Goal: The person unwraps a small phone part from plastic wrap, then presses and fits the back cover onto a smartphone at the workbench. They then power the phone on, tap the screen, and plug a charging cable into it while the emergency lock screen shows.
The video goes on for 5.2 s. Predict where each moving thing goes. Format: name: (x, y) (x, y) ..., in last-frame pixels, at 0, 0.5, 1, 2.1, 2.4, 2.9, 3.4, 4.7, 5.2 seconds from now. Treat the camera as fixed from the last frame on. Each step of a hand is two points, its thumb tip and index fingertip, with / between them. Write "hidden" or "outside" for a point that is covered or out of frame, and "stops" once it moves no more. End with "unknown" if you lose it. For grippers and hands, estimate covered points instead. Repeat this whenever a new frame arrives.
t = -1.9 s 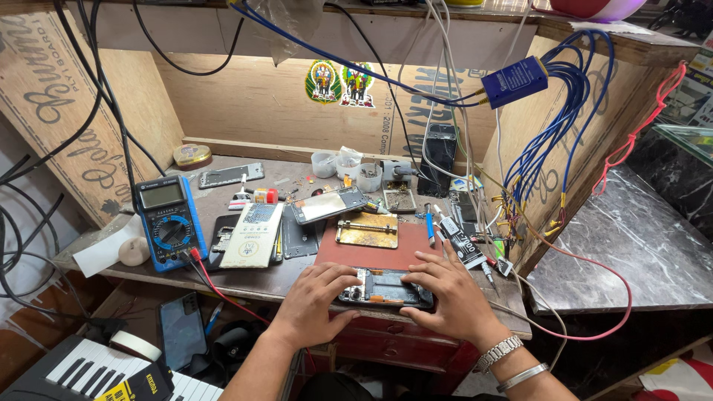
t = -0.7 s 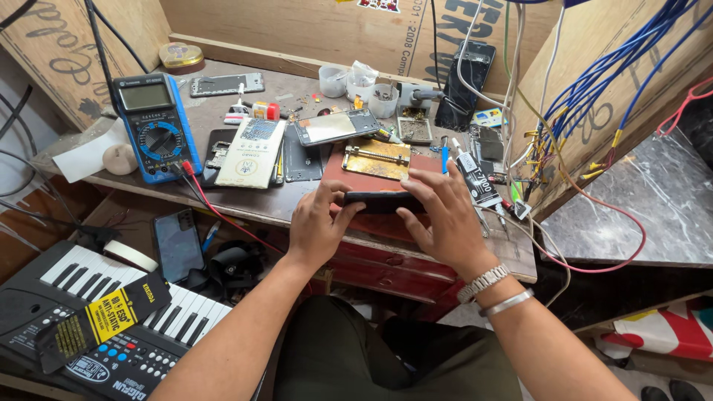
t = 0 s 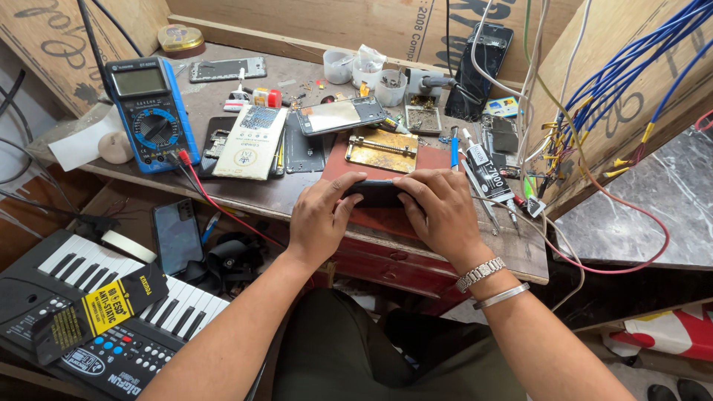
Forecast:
right hand: (403, 198)/(398, 179) (406, 197)/(400, 183) (398, 207)/(402, 178) (393, 210)/(391, 186) (394, 210)/(391, 188) (396, 209)/(390, 188) (397, 209)/(391, 188) (398, 203)/(391, 183) (399, 203)/(391, 183)

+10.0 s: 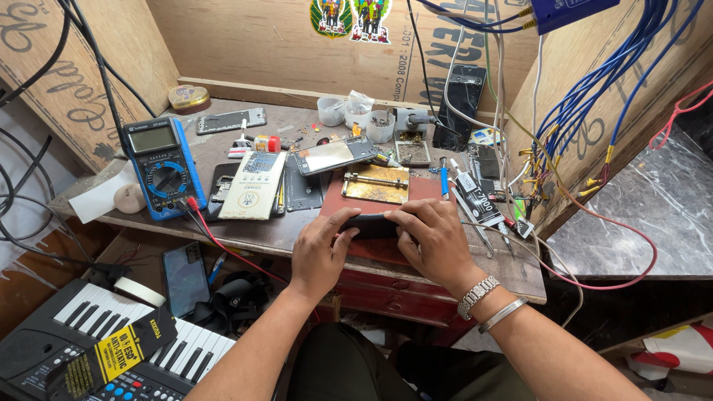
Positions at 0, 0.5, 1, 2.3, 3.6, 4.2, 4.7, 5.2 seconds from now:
dark smartphone with open back: (377, 226) (377, 231) (378, 231) (376, 229) (376, 233) (378, 232) (368, 231) (362, 224)
left hand: (356, 230)/(356, 209) (356, 234)/(357, 213) (356, 234)/(357, 212) (355, 233)/(357, 211) (354, 237)/(355, 215) (354, 237)/(356, 215) (337, 237)/(337, 214) (320, 228)/(319, 201)

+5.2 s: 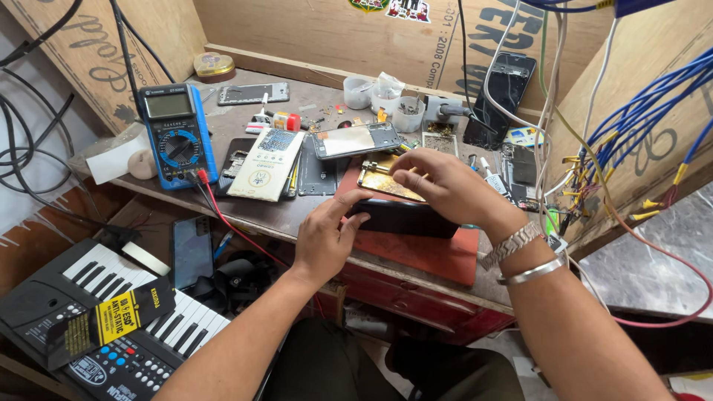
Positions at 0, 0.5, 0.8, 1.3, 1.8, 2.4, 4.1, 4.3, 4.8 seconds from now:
dark smartphone with open back: (402, 217) (394, 207) (373, 201) (367, 207) stops
left hand: (364, 216)/(366, 193) (353, 210)/(351, 187) (343, 207)/(341, 186) (331, 212)/(331, 188) (326, 213)/(324, 188) stops
right hand: (398, 179)/(396, 173) (397, 176)/(388, 178) (381, 177)/(383, 186) (378, 192)/(376, 195) (370, 194)/(370, 200) (366, 189)/(368, 197) stops

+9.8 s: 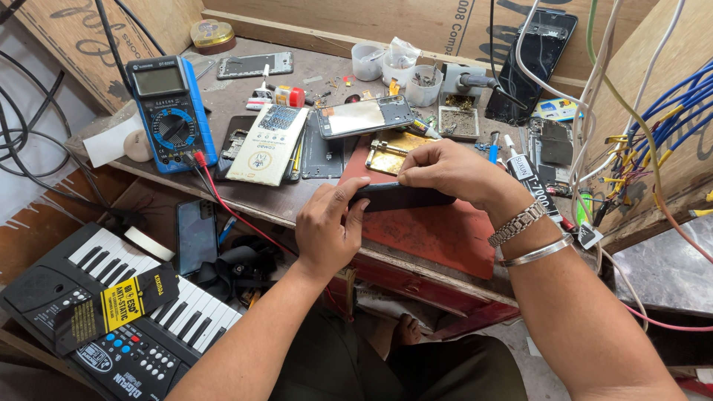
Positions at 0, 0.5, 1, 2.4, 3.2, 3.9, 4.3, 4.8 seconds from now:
left hand: (366, 199)/(366, 178) (367, 199)/(366, 179) (366, 199)/(365, 179) (358, 202)/(358, 180) (358, 197)/(357, 176) (359, 196)/(357, 173) (358, 194)/(355, 170) (370, 208)/(351, 179)
right hand: (403, 179)/(404, 185) (403, 179)/(404, 185) (403, 180)/(404, 187) (396, 181)/(398, 188) (397, 177)/(399, 185) (396, 164)/(396, 179) (395, 161)/(399, 162) (412, 217)/(405, 193)

